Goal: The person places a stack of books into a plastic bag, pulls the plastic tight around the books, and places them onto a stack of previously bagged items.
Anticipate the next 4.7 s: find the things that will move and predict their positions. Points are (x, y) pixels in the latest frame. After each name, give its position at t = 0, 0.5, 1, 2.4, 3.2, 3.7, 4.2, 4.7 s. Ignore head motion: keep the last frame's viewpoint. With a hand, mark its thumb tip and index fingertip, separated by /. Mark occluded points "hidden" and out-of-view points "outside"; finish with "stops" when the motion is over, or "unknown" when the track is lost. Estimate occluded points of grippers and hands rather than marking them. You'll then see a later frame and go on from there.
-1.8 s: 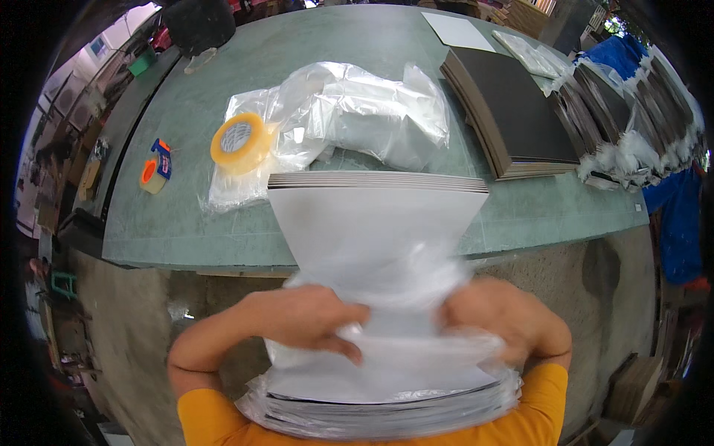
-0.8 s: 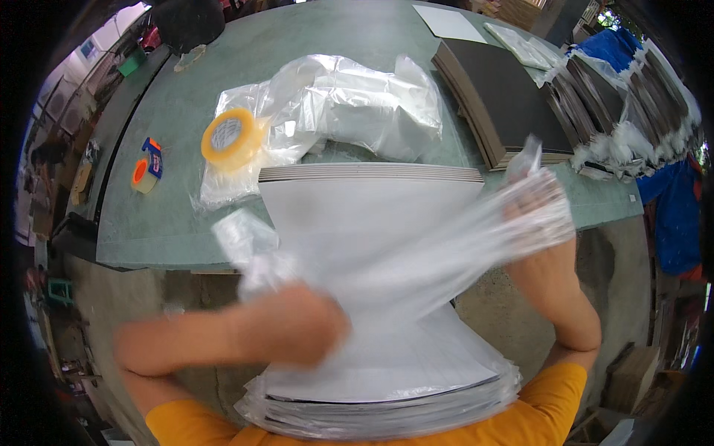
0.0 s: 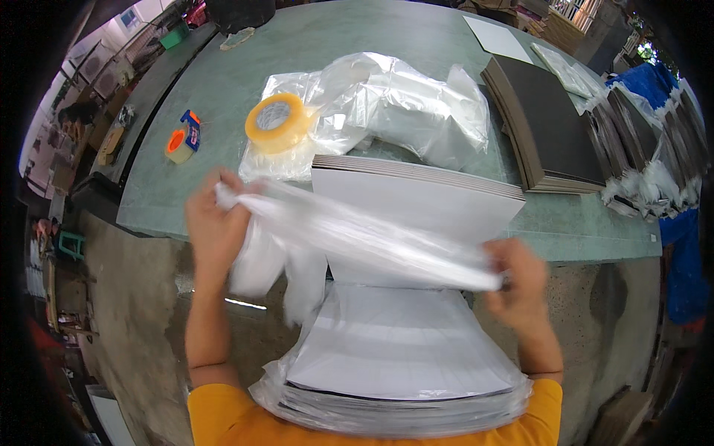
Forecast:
thin black and white book: (407, 232) (403, 267) (398, 329) (401, 355) stops
clear plastic bag: (363, 236) (403, 263) (398, 328) (401, 355) stops
clear plastic bag: hidden hidden hidden (403, 271) (422, 287) (400, 282) (380, 285) (371, 247)
left hand: (246, 206)/(247, 176) (283, 255)/(291, 213) (335, 282)/(336, 280) (382, 246)/(378, 201) (291, 272)/(290, 270) (416, 284)/(406, 274) (311, 244)/(304, 241) (296, 199)/(283, 193)
right hand: (495, 276)/(488, 251) (530, 281)/(531, 266) (445, 285)/(446, 281) (436, 275)/(438, 275) (524, 243)/(513, 239) (449, 257)/(442, 263) (454, 292)/(449, 291) (444, 298)/(444, 298)

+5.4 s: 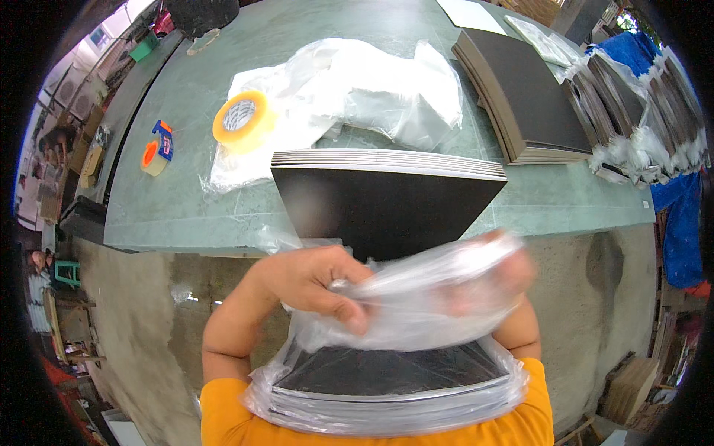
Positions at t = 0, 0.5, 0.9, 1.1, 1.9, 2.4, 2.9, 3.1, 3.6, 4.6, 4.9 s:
thin black and white book: (386, 212) (386, 212) (371, 215) (381, 227) (392, 273) (383, 347) stops
clear plastic bag: (418, 295) (383, 277) (350, 219) (375, 225) (392, 273) (383, 347) stops
clear plastic bag: hidden hidden hidden hidden hidden hidden (351, 267) (385, 254) (378, 263) (413, 254) (400, 312)
left hand: (359, 322)/(369, 317) (309, 296)/(299, 288) (230, 175)/(228, 145) (258, 208)/(287, 163) (318, 272)/(323, 269) (364, 336)/(373, 334) (295, 158)/(311, 169) (379, 281)/(373, 278) (365, 248)/(351, 239) (394, 269)/(388, 271) (377, 295)/(371, 302)
right hand: (455, 309)/(429, 310) (465, 297)/(462, 291) (498, 221)/(490, 186) (517, 235)/(509, 197) (432, 278)/(438, 276) (415, 344)/(390, 330) (405, 298)/(393, 288) (395, 290)/(386, 250) (417, 279)/(417, 266) (419, 259)/(408, 239) (444, 331)/(416, 334)

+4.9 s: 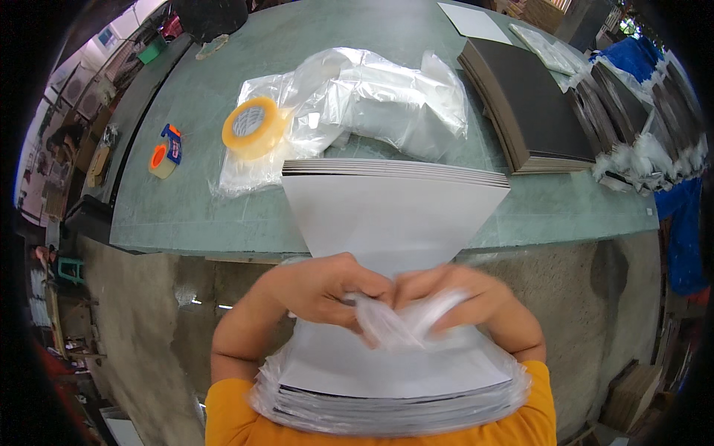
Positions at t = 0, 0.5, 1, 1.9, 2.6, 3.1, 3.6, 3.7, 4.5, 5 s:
thin black and white book: (390, 219) (390, 219) (392, 229) (390, 342) stops
clear plastic bag: (404, 318) (389, 280) (388, 224) (390, 342) stops
clear plastic bag: hidden hidden hidden hidden (412, 245) (388, 280) (384, 258) (390, 255) (382, 276) (377, 289)
left hand: (382, 301)/(376, 308) (324, 297)/(311, 289) (263, 229)/(290, 166) (310, 293)/(316, 289) (419, 255)/(425, 188) (374, 253)/(362, 250) (364, 225)/(362, 212) (381, 265)/(372, 250) (409, 290)/(394, 291) (404, 346)/(402, 325)
right hand: (446, 336)/(419, 339) (463, 316)/(470, 302) (515, 222)/(507, 178) (480, 278)/(470, 283) (406, 266)/(404, 251) (428, 303)/(420, 249) (425, 274)/(434, 270) (426, 272)/(432, 278) (418, 263)/(411, 275) (466, 297)/(469, 269)

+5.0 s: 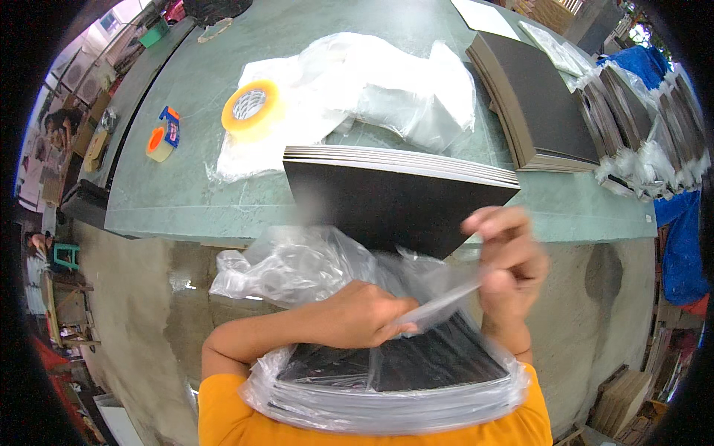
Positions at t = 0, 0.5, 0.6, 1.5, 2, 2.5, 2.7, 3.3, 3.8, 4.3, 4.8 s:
thin black and white book: (396, 206) (396, 206) (396, 206) (398, 222) (400, 277) (393, 267) (394, 280) (399, 340) stops
clear plastic bag: (385, 279) (418, 294) (428, 294) (396, 213) (400, 275) (393, 266) (394, 279) (399, 340) stops
clear plastic bag: hidden hidden hidden hidden hidden hidden hidden (319, 260) (371, 255) (385, 256) (412, 274)
left hand: (406, 339)/(405, 317) (374, 318)/(379, 321) (343, 300)/(349, 298) (275, 201)/(301, 153) (278, 257)/(295, 231) (315, 270)/(318, 268) (306, 265)/(318, 260) (433, 271)/(445, 233) (371, 237)/(361, 196) (376, 250)/(371, 215) (411, 262)/(395, 266)
right hand: (479, 292)/(483, 263) (442, 316)/(417, 318) (509, 319)/(476, 353) (532, 234)/(530, 201) (533, 291)/(534, 285) (436, 276)/(437, 270) (497, 258)/(483, 265) (383, 301)/(380, 285) (428, 267)/(424, 252) (417, 261)/(417, 246) (435, 237)/(430, 248)

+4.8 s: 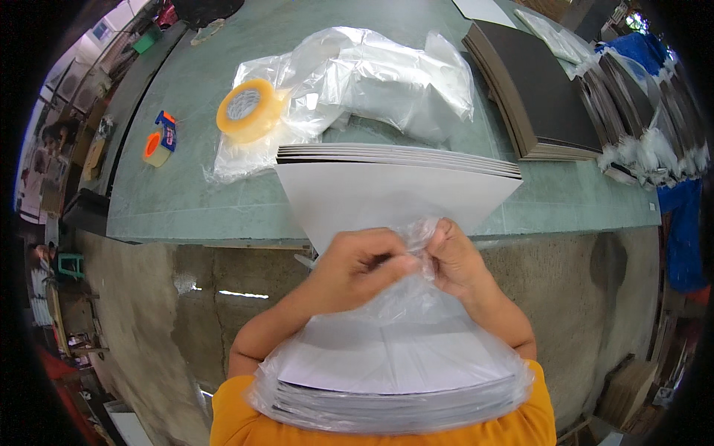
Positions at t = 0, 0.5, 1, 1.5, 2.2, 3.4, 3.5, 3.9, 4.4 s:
large roll of clear yellowish tape: (248, 109) (248, 109) (248, 109) (248, 109) (248, 109) (242, 111) (245, 110) (205, 108) (352, 250)
thin black and white book: (395, 203) (395, 203) (395, 203) (395, 203) (396, 262) (391, 322) stops
clear plastic bag: (407, 273) (435, 264) (429, 302) (416, 266) (396, 265) (391, 322) stops
left hand: (406, 261)/(390, 265) (397, 296)/(398, 288) (356, 308)/(367, 298) (328, 318)/(313, 308) (265, 264)/(268, 219) (217, 127)/(224, 142) (232, 118)/(236, 132) (206, 131)/(211, 127) (304, 292)/(290, 215)
right hand: (429, 233)/(425, 245) (453, 271)/(454, 222) (446, 341)/(428, 343) (495, 231)/(487, 215) (523, 269)/(517, 248) (427, 280)/(427, 275) (415, 286)/(410, 276) (400, 261)/(386, 249) (406, 317)/(398, 245)

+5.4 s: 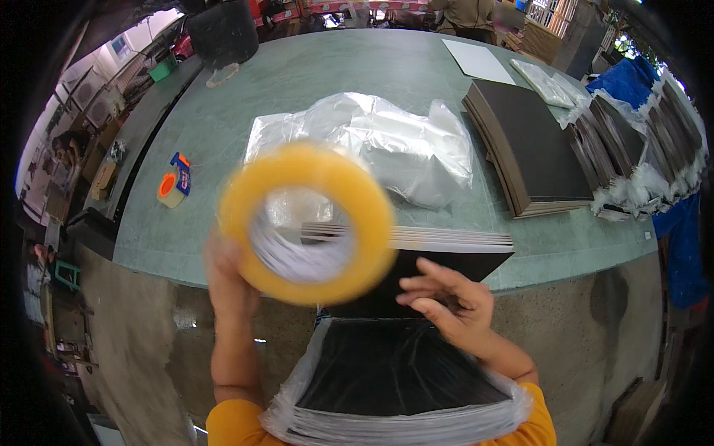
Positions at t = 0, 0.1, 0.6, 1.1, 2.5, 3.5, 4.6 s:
large roll of clear yellowish tape: (306, 225) (254, 159) (270, 157) (260, 161) stops
clear plastic bag: hidden hidden (401, 144) (411, 148) (390, 304) (390, 300) (342, 298)
left hand: (237, 233)/(243, 219) (195, 168)/(223, 162) (264, 157)/(254, 159) (393, 140)/(395, 136) (354, 267)/(360, 261) (241, 245)/(233, 220) (247, 257)/(247, 255)
right hand: (415, 305)/(414, 270) (430, 306)/(425, 297) (434, 319)/(429, 317) (425, 378)/(394, 340) (461, 288)/(385, 307) (437, 326)/(436, 324) (461, 304)/(456, 308)

